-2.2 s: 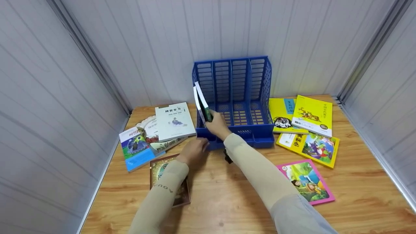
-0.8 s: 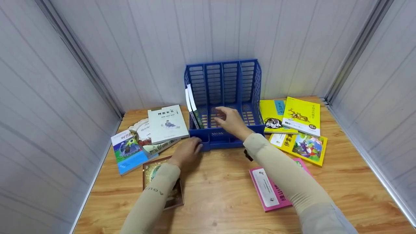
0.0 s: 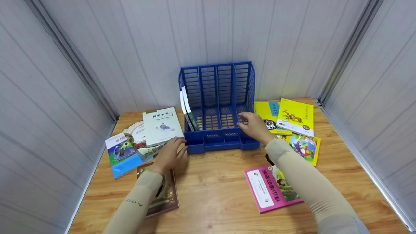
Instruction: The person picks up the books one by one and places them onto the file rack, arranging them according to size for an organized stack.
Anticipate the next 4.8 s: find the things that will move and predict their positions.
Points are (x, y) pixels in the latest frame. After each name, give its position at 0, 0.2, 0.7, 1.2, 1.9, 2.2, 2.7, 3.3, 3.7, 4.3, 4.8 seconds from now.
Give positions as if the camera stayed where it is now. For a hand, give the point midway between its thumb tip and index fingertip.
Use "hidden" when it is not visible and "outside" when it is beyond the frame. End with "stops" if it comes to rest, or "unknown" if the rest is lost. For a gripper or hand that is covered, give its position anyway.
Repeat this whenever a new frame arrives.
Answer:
brown book with gold and teal cover: (162, 190) (162, 190) (162, 190) (162, 190) (159, 187) (159, 187) (160, 187) (162, 190) (163, 188) (166, 187) (171, 179)
left hand: (185, 143) (180, 145) (166, 152) (157, 161) (158, 171) (157, 171) (156, 174) (153, 174) (155, 169) (152, 165) (157, 159)
right hand: (235, 118) (239, 121) (240, 127) stops

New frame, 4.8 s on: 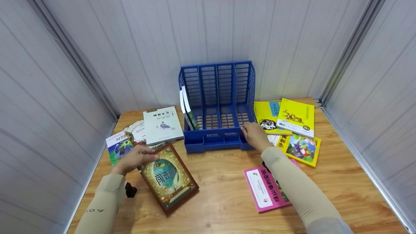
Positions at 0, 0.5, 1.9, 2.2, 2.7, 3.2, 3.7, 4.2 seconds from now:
brown book with gold and teal cover: (167, 177) (176, 162) (197, 131) (202, 128) (209, 130) (210, 131) (211, 120) (215, 107)
left hand: (157, 158) (160, 147) (178, 129) (182, 128) (193, 131) (198, 132) (187, 129) (189, 134)
right hand: (239, 127) (238, 123) (206, 139) (203, 141) (209, 134) (214, 130) (217, 124) (215, 115)

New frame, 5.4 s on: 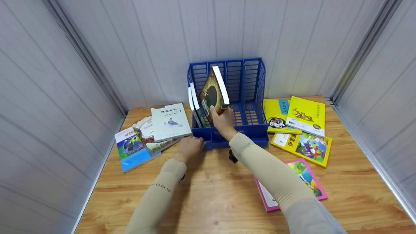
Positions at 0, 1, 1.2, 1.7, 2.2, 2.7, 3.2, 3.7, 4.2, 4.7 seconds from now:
brown book with gold and teal cover: (214, 96) (206, 100) (201, 105) (198, 110) stops
left hand: (200, 142) (200, 143) (199, 143) (200, 143) (200, 143) (201, 143) (200, 140) (181, 132) (161, 129) (160, 132)
right hand: (210, 108) (204, 115) (200, 115) (200, 119) (209, 116) (229, 116) (247, 119) (248, 124) stops

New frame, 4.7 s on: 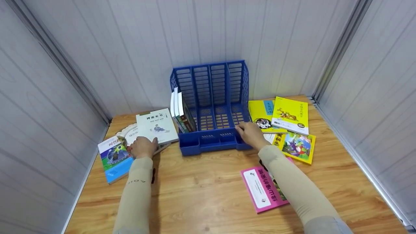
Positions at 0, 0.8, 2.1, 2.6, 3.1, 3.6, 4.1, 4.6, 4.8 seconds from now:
white book with a figure drawing: (157, 127) (157, 128) (156, 128) (154, 129) (152, 124) (153, 119) (151, 112) (152, 103) (157, 102)
left hand: (146, 139) (147, 140) (150, 139) (148, 137) (141, 136) (141, 135) (139, 131) (137, 127) (139, 126)

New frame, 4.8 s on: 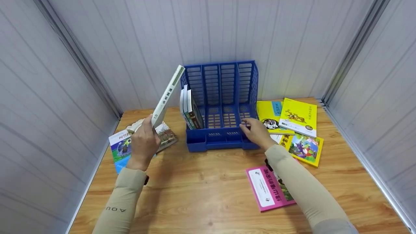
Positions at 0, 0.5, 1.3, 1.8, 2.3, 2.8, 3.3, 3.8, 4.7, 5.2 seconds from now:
white book with a figure drawing: (168, 98) (190, 96) (223, 112) (231, 116) (235, 109) (237, 102) (230, 98) (223, 98) (216, 99) (206, 99)
left hand: (149, 120) (162, 119) (193, 126) (201, 130) (200, 125) (194, 133) (199, 139) (199, 144) stops
right hand: (239, 121) (230, 115) (230, 114) (236, 110) (242, 111) (240, 109) (229, 108) (219, 107) (213, 107) (205, 106)

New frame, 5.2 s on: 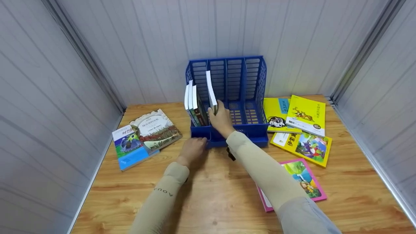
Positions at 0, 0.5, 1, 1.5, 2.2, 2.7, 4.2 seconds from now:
left hand: (203, 142) (204, 141) (203, 142) (205, 141) (180, 133) (156, 135) (153, 141)
right hand: (210, 103) (207, 107) (211, 105) (224, 104) (245, 109) (248, 120) (246, 124)

